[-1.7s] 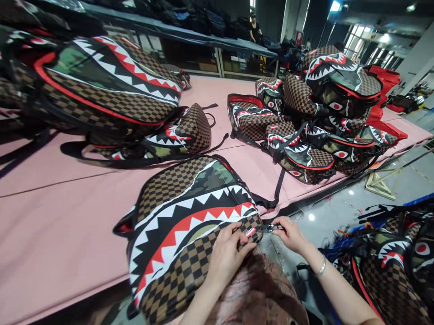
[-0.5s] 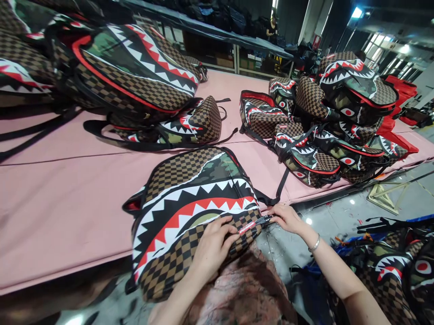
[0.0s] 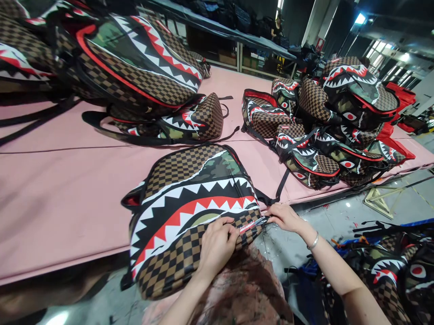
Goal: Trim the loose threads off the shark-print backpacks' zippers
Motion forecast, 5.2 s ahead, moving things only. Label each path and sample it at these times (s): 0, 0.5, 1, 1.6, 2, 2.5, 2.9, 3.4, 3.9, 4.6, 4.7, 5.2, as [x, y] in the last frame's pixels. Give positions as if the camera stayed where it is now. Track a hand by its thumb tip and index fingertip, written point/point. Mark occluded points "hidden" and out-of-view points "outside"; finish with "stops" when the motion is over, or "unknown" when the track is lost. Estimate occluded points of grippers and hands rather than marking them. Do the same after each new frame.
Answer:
black thread snips with red end: [262, 220] [255, 225] [259, 224] [254, 226] [256, 224] [253, 229] [249, 246] [246, 246] [267, 236] [275, 216] [274, 215] [275, 212]
left hand: [237, 229]/[236, 239] [235, 230]/[235, 238] [235, 230]/[234, 239] [233, 229]/[232, 240] [234, 229]/[232, 241] [234, 229]/[231, 241] [233, 229]/[231, 240] [235, 229]/[232, 240] [242, 252]/[243, 263] [243, 226]/[242, 232] [242, 225]/[242, 231] [242, 216]/[244, 222]
right hand: [267, 220]/[265, 218] [258, 225]/[257, 223] [263, 226]/[262, 223] [257, 227]/[256, 225] [259, 227]/[258, 225] [255, 233]/[255, 231] [247, 253]/[248, 249] [244, 251]/[246, 250] [262, 236]/[264, 237] [269, 219]/[273, 219] stops

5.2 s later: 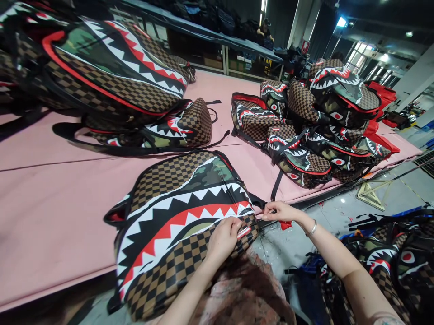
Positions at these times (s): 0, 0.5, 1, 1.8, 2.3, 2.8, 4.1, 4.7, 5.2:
checkered shark-print backpack: [185, 230] [185, 230] [182, 231] [171, 235] [170, 235] [171, 236] [186, 237] [162, 212] [236, 209]
black thread snips with red end: [270, 215] [268, 214] [266, 215] [257, 220] [253, 226] [251, 227] [237, 179] [312, 191] [260, 233]
left hand: [237, 222]/[240, 227] [232, 221]/[234, 226] [210, 240]/[212, 238] [206, 243]/[210, 240] stops
right hand: [262, 221]/[267, 220] [260, 221]/[265, 220] [259, 222]/[266, 219] [249, 229]/[256, 227] [244, 232]/[251, 230] [242, 233]/[248, 231] [233, 180]/[233, 180] [319, 181]/[318, 178] [258, 224]/[253, 218]

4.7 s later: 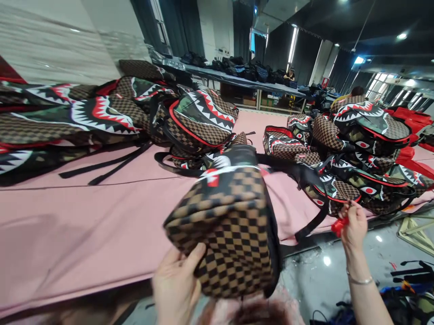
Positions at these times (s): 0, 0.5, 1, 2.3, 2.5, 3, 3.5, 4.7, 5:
checkered shark-print backpack: [227, 221] [274, 227] [269, 232] [262, 232] [262, 231] [264, 233] stops
black thread snips with red end: [344, 217] [295, 254] [274, 262] [249, 252] [242, 248] [228, 249] [219, 242] [234, 262] [246, 254]
left hand: [208, 243]/[205, 234] [203, 303]/[206, 299] [226, 278]/[226, 260] [220, 294]/[221, 275] [218, 282]/[220, 279] [215, 284]/[205, 281] [211, 283]/[213, 271] [223, 275]/[227, 261] [223, 269]/[227, 255]
right hand: [351, 207]/[350, 204] [293, 244]/[288, 238] [270, 264]/[265, 259] [247, 253]/[244, 252] [230, 251]/[233, 251] [219, 256]/[226, 266] [222, 246]/[221, 245] [239, 263]/[236, 260] [240, 263]/[239, 252]

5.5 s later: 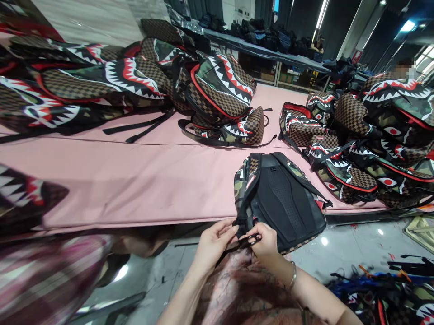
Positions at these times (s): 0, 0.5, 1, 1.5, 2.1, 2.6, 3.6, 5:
black thread snips with red end: [248, 240] [273, 236] [259, 236] [267, 236] [256, 254] [251, 249] [259, 218] [260, 228]
left hand: [242, 229]/[239, 221] [245, 220]/[245, 215] [248, 219]/[241, 215] [249, 229]/[252, 223] [249, 236]/[246, 234] [244, 227]/[243, 230] [240, 223]/[238, 227] [241, 226]/[242, 222]
right hand: [246, 233]/[248, 239] [266, 227]/[262, 229] [258, 224]/[255, 231] [255, 226]/[259, 232] [256, 234]/[251, 239] [251, 231]/[247, 238] [251, 227]/[258, 222] [260, 234]/[260, 225]

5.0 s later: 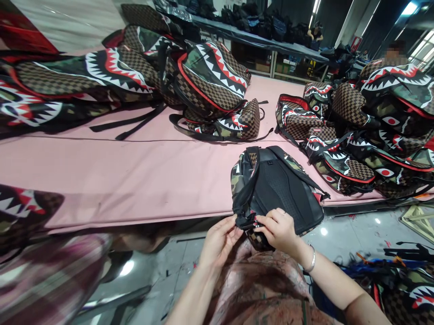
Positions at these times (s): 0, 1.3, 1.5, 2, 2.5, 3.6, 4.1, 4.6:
black thread snips with red end: [256, 222] [239, 204] [241, 203] [251, 205] [261, 217] [248, 225] [281, 203] [258, 223]
left hand: [236, 221]/[237, 217] [245, 220]/[237, 215] [241, 220]/[240, 216] [246, 224]/[245, 220] [243, 220]/[241, 217] [246, 235]/[244, 223] [226, 267]/[228, 250] [198, 256]/[206, 265]
right hand: [256, 228]/[256, 219] [239, 210]/[240, 213] [240, 209]/[247, 215] [243, 211]/[249, 216] [263, 219]/[260, 220] [241, 231]/[247, 221] [273, 195]/[273, 200] [253, 230]/[253, 221]

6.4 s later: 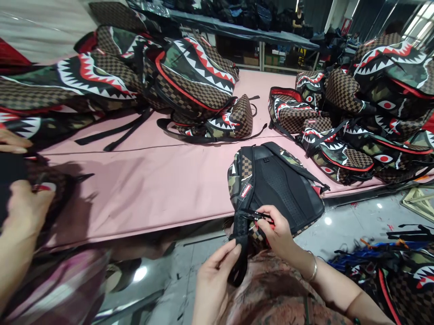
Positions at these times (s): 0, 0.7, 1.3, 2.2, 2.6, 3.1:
checkered shark-print backpack: [274, 193] [273, 193] [271, 197] [266, 197] [263, 196] [259, 192]
black thread snips with red end: [260, 217] [274, 202] [259, 188] [257, 179] [251, 169] [244, 168]
left hand: [241, 249]/[240, 241] [227, 212]/[232, 215] [246, 181]/[245, 183] [233, 179]/[234, 181] stops
right hand: [258, 222]/[256, 216] [270, 199]/[268, 198] [257, 189]/[258, 190] [253, 181]/[255, 180] [246, 176]/[248, 175] [243, 174]/[244, 174]

